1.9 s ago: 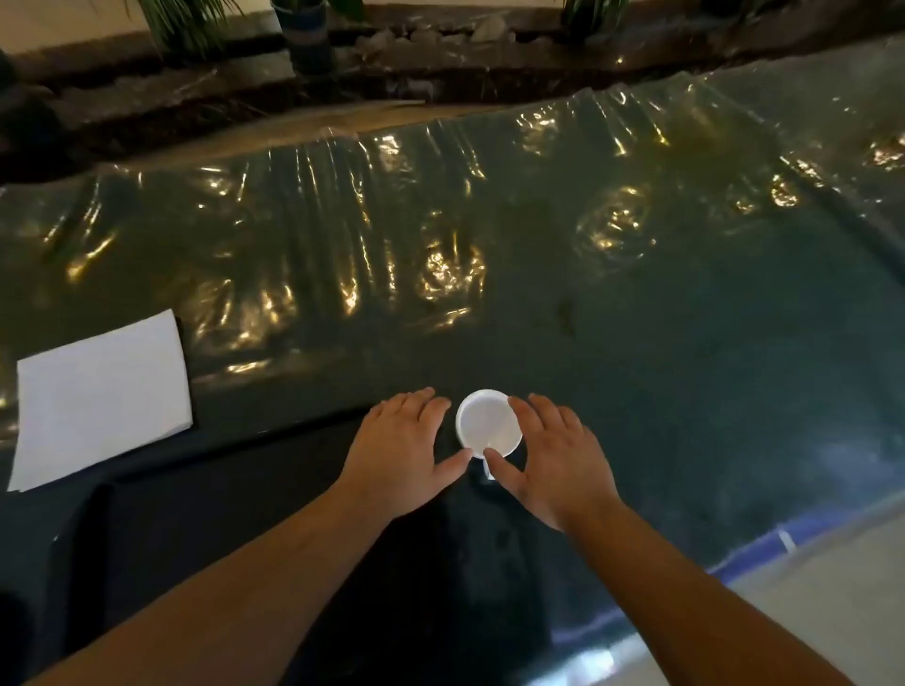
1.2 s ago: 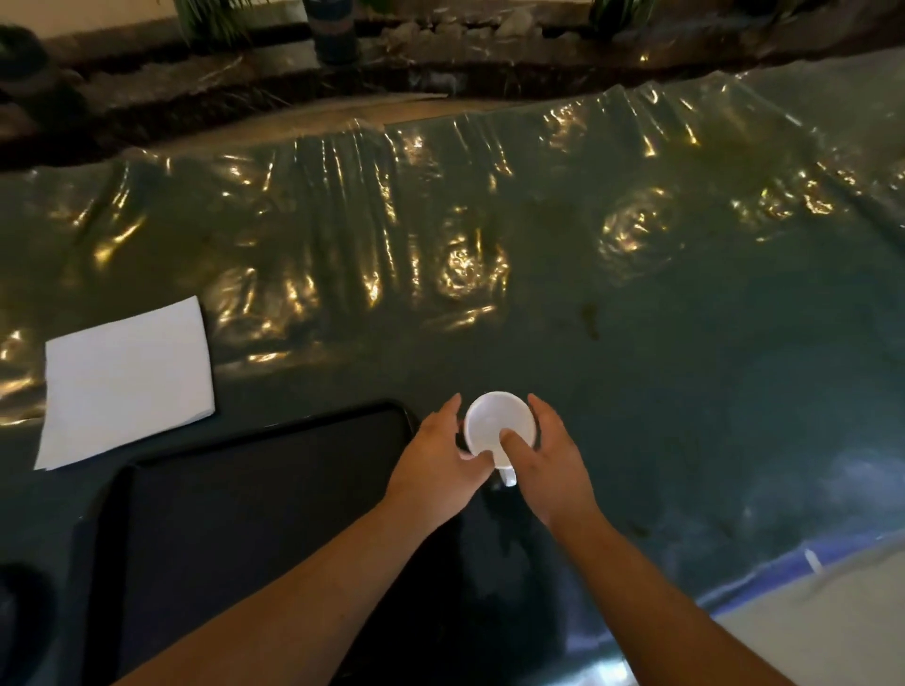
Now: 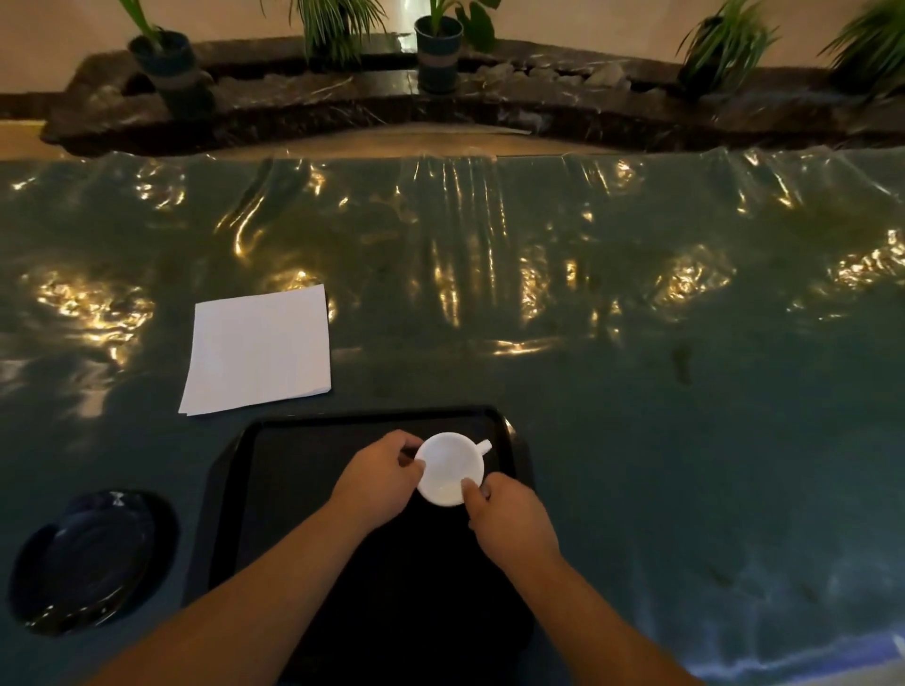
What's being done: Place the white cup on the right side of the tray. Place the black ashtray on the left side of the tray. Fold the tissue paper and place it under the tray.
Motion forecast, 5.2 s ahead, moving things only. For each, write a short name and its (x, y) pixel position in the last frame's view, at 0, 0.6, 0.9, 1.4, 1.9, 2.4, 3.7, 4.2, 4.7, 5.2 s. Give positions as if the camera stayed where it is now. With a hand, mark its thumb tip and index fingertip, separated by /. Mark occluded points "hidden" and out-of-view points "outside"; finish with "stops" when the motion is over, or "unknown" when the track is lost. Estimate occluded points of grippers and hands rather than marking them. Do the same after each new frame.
white cup: (450, 468) (474, 454) (462, 449) stops
black round ashtray: (85, 560) (85, 560) (85, 560) (85, 560) (96, 557) (157, 516) (288, 490) stops
white tissue paper: (259, 349) (259, 349) (259, 349) (259, 349) (259, 349) (259, 349) (259, 349) (257, 348) (247, 353) (283, 419)
left hand: (421, 458)/(420, 443) (444, 460)/(419, 417) (337, 476)/(309, 430) (129, 545)/(78, 504) (31, 606)/(3, 585) (98, 544)/(65, 511) (221, 466)/(204, 438) (181, 383)/(180, 395) (182, 405)/(192, 402) (221, 424)/(226, 429)
right hand: (465, 476)/(476, 506) (502, 428)/(510, 439) (368, 454)/(381, 430) (138, 560)/(157, 454) (47, 606)/(82, 503) (143, 516)/(184, 443) (314, 435)/(320, 402) (312, 365)/(322, 365) (293, 375)/(283, 368) (316, 428)/(316, 436)

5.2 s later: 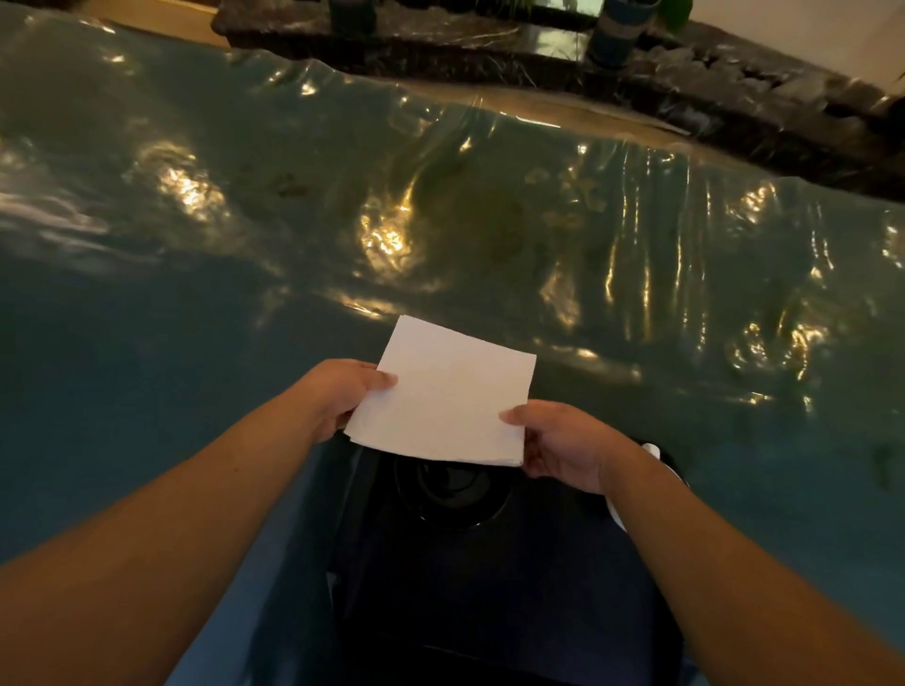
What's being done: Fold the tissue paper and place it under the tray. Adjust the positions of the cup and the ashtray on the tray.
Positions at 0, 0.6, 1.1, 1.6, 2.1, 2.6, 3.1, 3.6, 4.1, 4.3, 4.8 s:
black round ashtray: (454, 485) (454, 485) (454, 485) (454, 485) (454, 485) (454, 485) (454, 485) (454, 485) (454, 485) (457, 459) (460, 451)
white tissue paper: (448, 393) (458, 366) (492, 397) (517, 434) (503, 512) (500, 550) (490, 547) (473, 559) (457, 569) stops
left hand: (394, 382)/(391, 385) (398, 356)/(391, 360) (433, 381)/(438, 380) (456, 412)/(478, 420) (470, 521)/(478, 481) (475, 592)/(477, 557) (484, 636)/(492, 587) (464, 632)/(457, 599) (453, 538)/(440, 476) (441, 512)/(438, 458) (445, 503)/(442, 460)
right hand: (501, 421)/(489, 426) (534, 376)/(533, 391) (602, 411)/(590, 417) (659, 458)/(646, 452) (618, 564)/(617, 509) (609, 614)/(607, 565) (539, 644)/(522, 594) (534, 650)/(523, 590) (476, 541)/(465, 494) (476, 527)/(461, 490) (481, 525)/(460, 484)

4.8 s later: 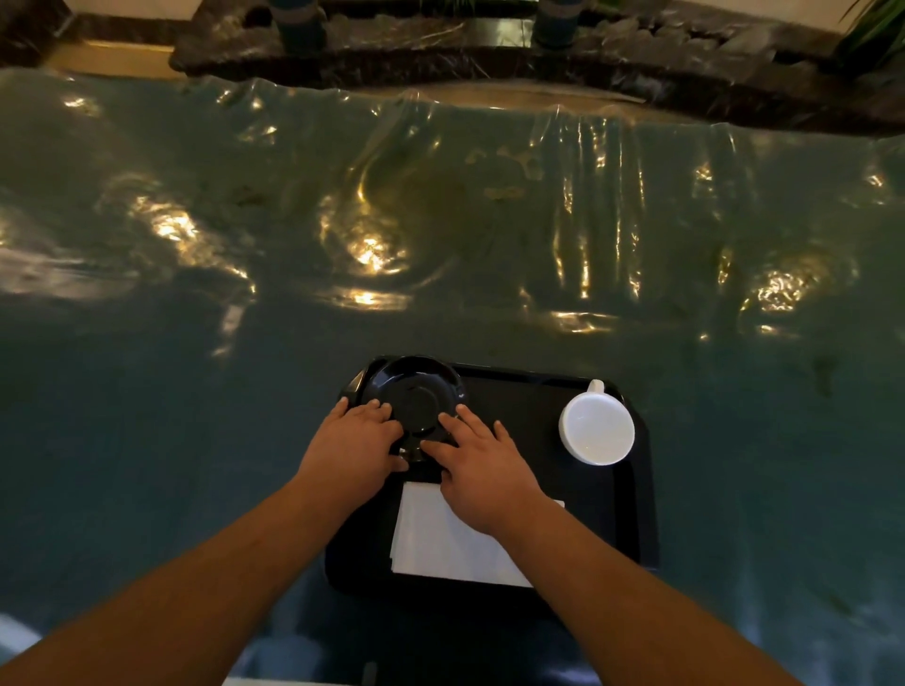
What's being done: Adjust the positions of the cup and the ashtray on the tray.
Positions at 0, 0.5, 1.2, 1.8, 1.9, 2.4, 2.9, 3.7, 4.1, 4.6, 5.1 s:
black round ashtray: (416, 406) (442, 405) (483, 409) (506, 412) (508, 413) (537, 408) stops
left hand: (409, 455)/(405, 420) (423, 458)/(420, 424) (454, 462)/(452, 427) (475, 464)/(471, 429) (475, 466)/(469, 430) (584, 408)/(565, 405) (582, 423)/(568, 432) (587, 418)/(569, 409) (604, 438)/(564, 425) (578, 413)/(565, 414) (586, 431)/(562, 426)
right hand: (443, 469)/(422, 438) (462, 476)/(438, 439) (493, 481)/(470, 442) (515, 485)/(491, 445) (514, 482)/(492, 440) (647, 433)/(658, 422) (634, 406)/(634, 414) (638, 419)/(639, 428) (637, 394)/(648, 426) (636, 421)/(638, 422) (628, 402)/(630, 409)

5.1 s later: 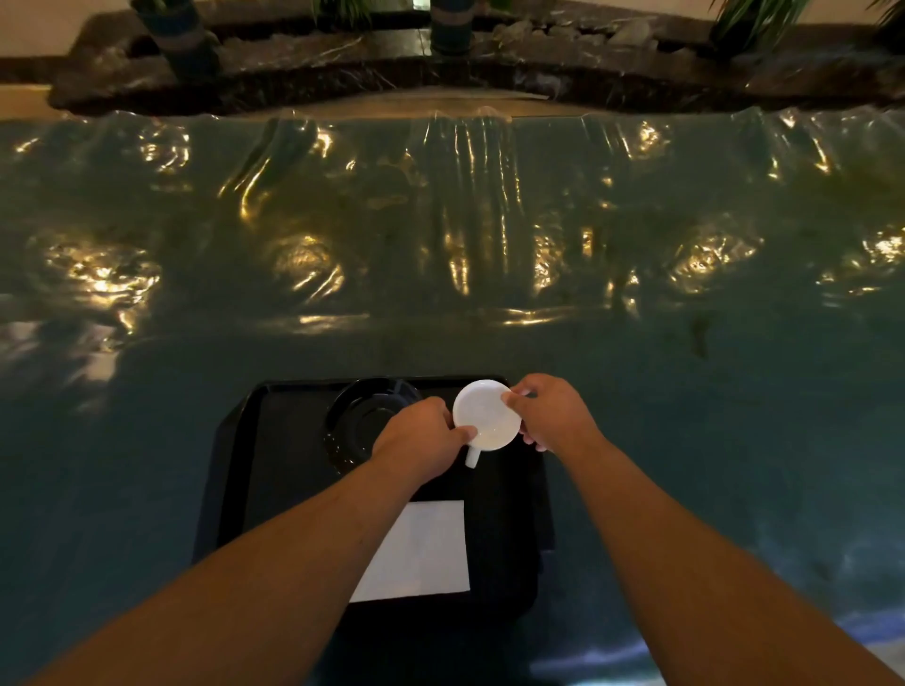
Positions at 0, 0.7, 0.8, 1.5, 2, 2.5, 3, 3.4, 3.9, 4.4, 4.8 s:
white cup: (486, 414) (479, 414) (479, 414) (446, 399) (428, 396) stops
black round ashtray: (369, 420) (369, 420) (369, 420) (352, 432) stops
white tissue paper: (413, 552) (413, 552) (413, 552) (413, 552) (413, 552) (413, 552) (405, 543) (404, 541) (391, 521) (377, 512) (370, 512)
left hand: (471, 427)/(449, 426) (428, 463)/(379, 399) (414, 473)/(361, 398) (386, 485)/(331, 384) (365, 487)/(319, 382) (359, 487)/(318, 383) (333, 568)/(333, 546) (324, 580)/(328, 552) (316, 558)/(320, 533) (310, 544)/(313, 519) (311, 536)/(315, 520)
right hand: (509, 392)/(513, 398) (462, 451)/(488, 376) (466, 446)/(486, 371) (429, 434)/(455, 366) (410, 430)/(437, 363) (406, 427)/(436, 356) (417, 550)/(409, 509) (433, 584)/(420, 545) (425, 556)/(410, 520) (416, 542)/(401, 505) (409, 535)/(396, 498)

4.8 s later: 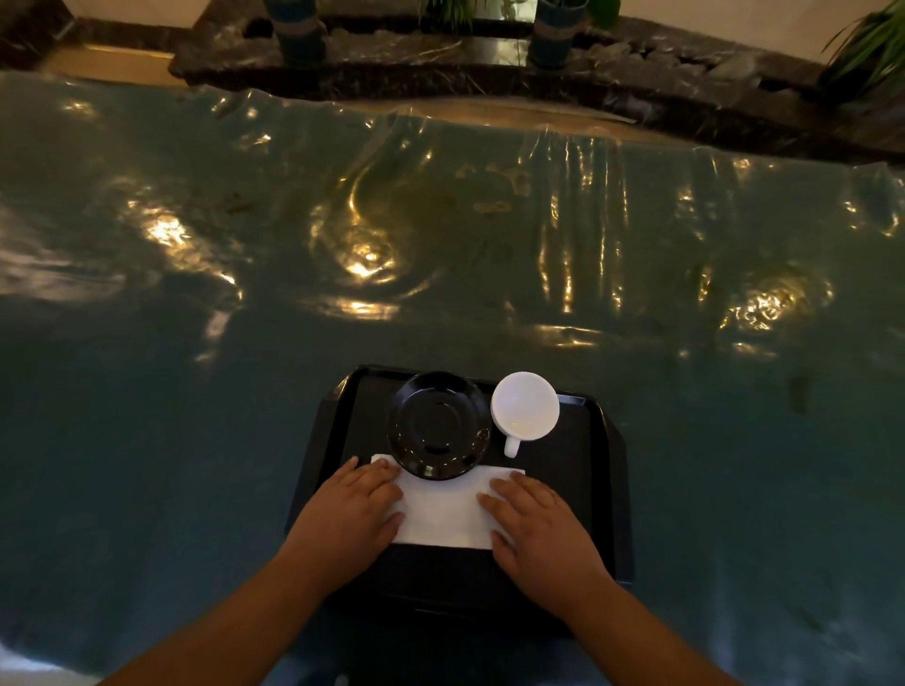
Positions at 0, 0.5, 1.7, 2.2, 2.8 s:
left hand: (398, 519)/(398, 504) (449, 474)/(408, 390) (387, 514)/(379, 493) (404, 512)/(398, 487) (408, 509)/(398, 485)
right hand: (493, 537)/(481, 499) (498, 424)/(535, 360) (500, 537)/(490, 497) (509, 542)/(502, 502) (501, 537)/(499, 492)

